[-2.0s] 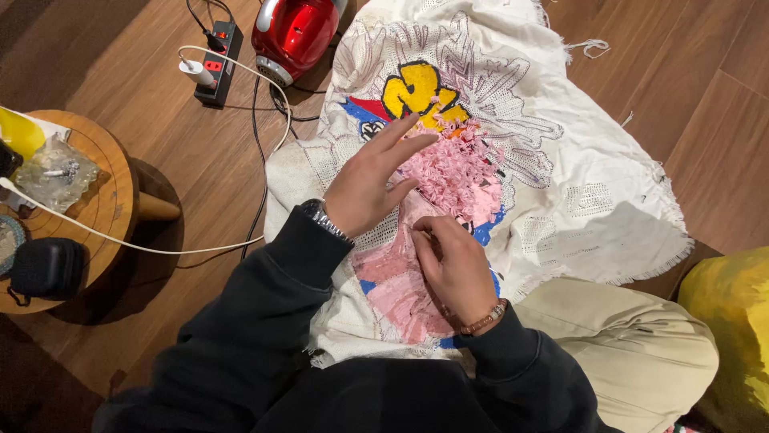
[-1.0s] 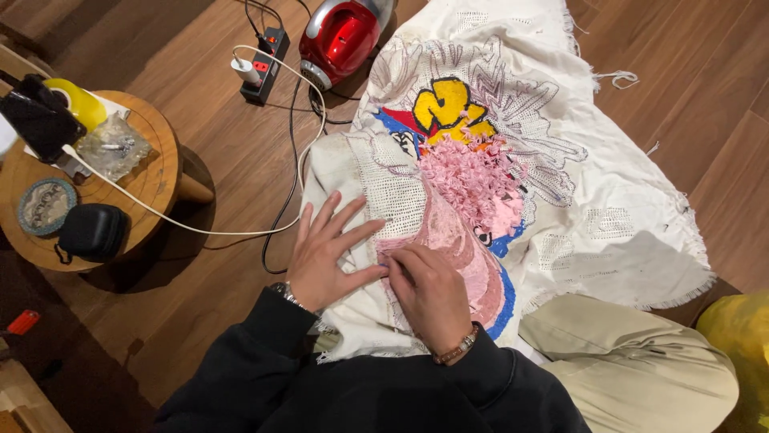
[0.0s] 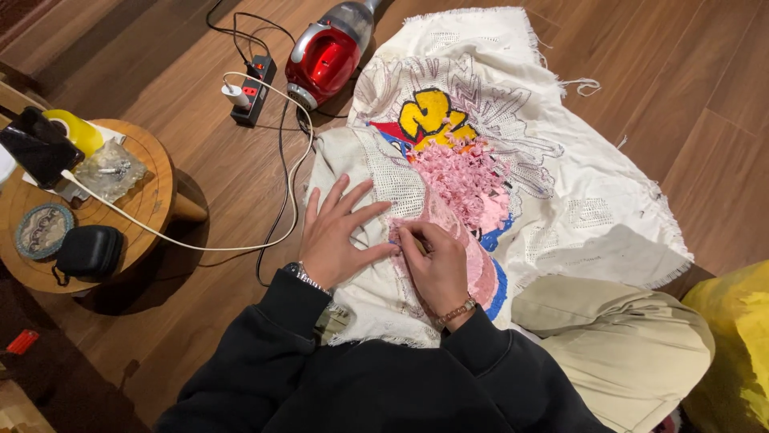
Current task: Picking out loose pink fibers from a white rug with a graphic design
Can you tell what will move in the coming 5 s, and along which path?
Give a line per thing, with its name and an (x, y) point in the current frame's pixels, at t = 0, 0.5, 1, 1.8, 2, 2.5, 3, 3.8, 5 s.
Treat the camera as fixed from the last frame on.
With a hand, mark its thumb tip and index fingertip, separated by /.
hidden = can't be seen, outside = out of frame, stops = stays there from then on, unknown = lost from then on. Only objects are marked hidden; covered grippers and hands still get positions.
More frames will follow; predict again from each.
tuft of loose pink fibers: hidden hidden hidden hidden hidden (403, 226) (377, 214) (368, 229) (367, 225)
left hand: (398, 251)/(390, 206) (402, 254)/(393, 202) (404, 253)/(395, 201) (402, 248)/(396, 202) (404, 251)/(396, 203) (400, 229)/(402, 219) (378, 221)/(381, 217) (381, 229)/(379, 222) (378, 222)/(374, 220)

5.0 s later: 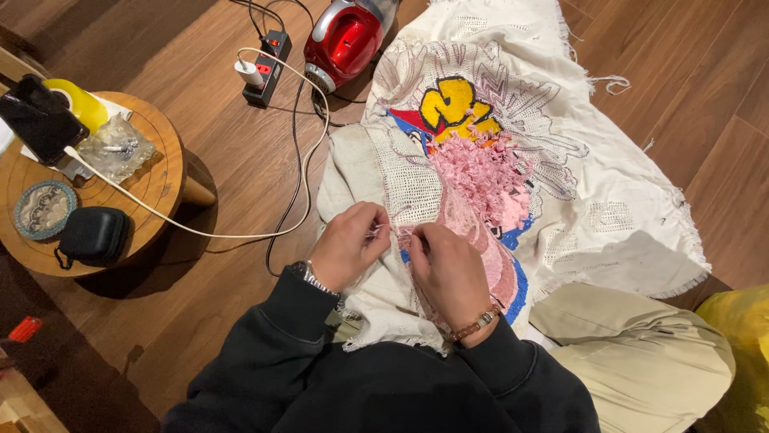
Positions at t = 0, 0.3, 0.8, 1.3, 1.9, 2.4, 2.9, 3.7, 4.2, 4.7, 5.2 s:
tuft of loose pink fibers: (376, 231) (384, 233) (393, 228) (402, 224) (392, 226) (397, 225) (404, 216) (396, 215) (405, 208) stops
left hand: (388, 229)/(383, 226) (393, 239)/(394, 217) (402, 232)/(402, 219) (399, 219)/(398, 218) (402, 226)/(405, 217) (404, 224)/(406, 218) (408, 217)/(404, 217) (407, 217)/(404, 216) (400, 208)/(403, 211) (411, 220)/(410, 213) (410, 215)/(408, 219)
right hand: (414, 241)/(415, 241) (417, 237)/(415, 238) (419, 236)/(419, 235) (417, 237)/(417, 236) (420, 233)/(419, 233) (421, 231)/(420, 229) (423, 231)/(424, 230) stops

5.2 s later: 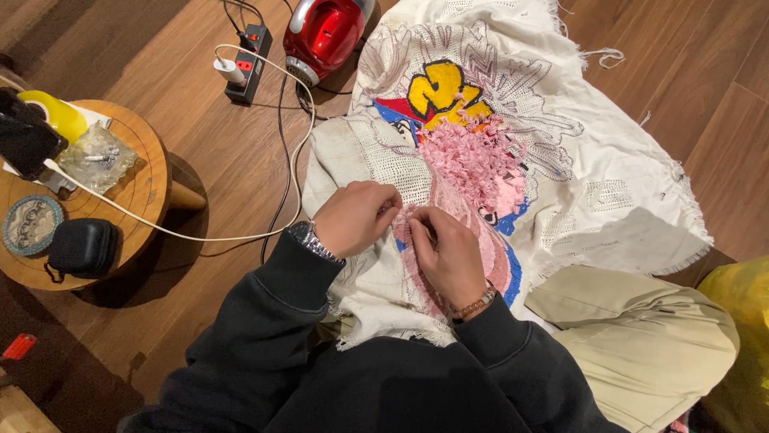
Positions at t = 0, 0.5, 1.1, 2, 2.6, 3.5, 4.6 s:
tuft of loose pink fibers: (392, 206) (401, 207) (398, 207) (394, 207) (384, 208) (370, 200) (450, 154)
small thin picking tool: (429, 231) (429, 231) (430, 235) (431, 233) (432, 230) (426, 215) hidden
left hand: (394, 208)/(393, 212) (394, 209)/(390, 215) (389, 201)/(384, 206) (398, 206)/(395, 209) (390, 210)/(384, 207) (379, 204)/(373, 205) (439, 156)/(466, 149)
right hand: (413, 225)/(414, 222) (412, 223)/(412, 220) (413, 227)/(413, 226) (415, 226)/(414, 225) (417, 219)/(417, 219) (403, 208)/(407, 201) (472, 210)/(462, 196)

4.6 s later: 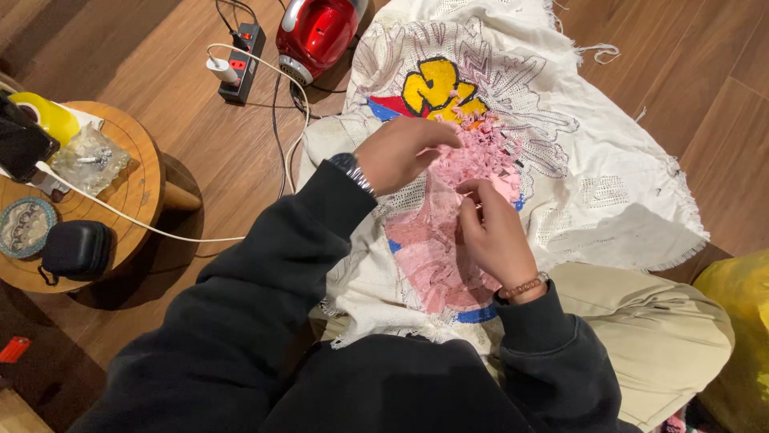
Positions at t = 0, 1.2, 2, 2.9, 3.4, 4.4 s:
left hand: (433, 152)/(461, 144) (386, 250)/(384, 209) stops
right hand: (468, 205)/(458, 192) (396, 237)/(396, 236) stops

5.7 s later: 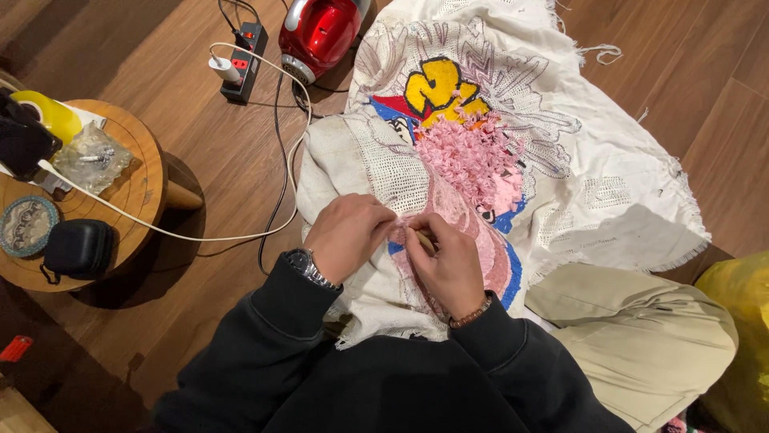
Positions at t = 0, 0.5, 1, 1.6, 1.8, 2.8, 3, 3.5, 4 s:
tuft of loose pink fibers: (400, 224) (391, 219) (368, 219) (377, 226) (380, 224) (393, 217) (394, 217) (390, 214) (381, 209)
left hand: (390, 225)/(394, 223) (386, 214)/(384, 215) (382, 218)/(377, 218) (376, 232)/(375, 224) (378, 231)/(377, 221) (391, 226)/(392, 216) (389, 226)/(391, 215) (387, 216)/(392, 218) (381, 214)/(388, 212)

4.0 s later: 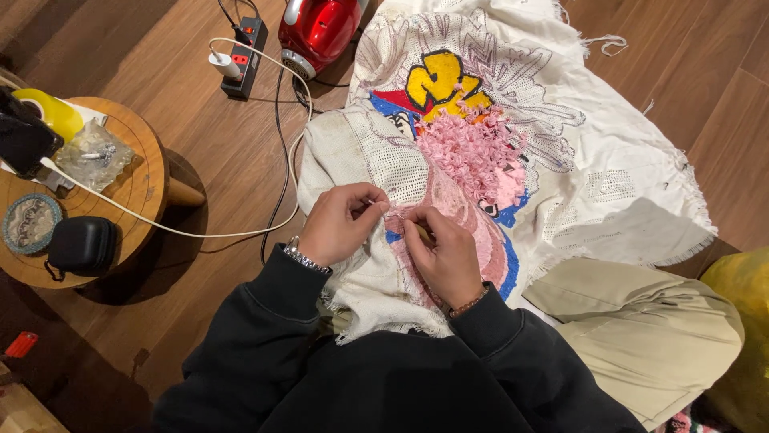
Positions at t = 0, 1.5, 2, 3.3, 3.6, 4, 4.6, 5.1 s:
tuft of loose pink fibers: (381, 204) (392, 213) (385, 211) (372, 207) (375, 210) (372, 219) stops
left hand: (381, 210)/(388, 208) (385, 213)/(390, 208) (382, 208)/(384, 209) (379, 207)/(374, 207) (394, 214)/(391, 198) (391, 226)/(391, 219) stops

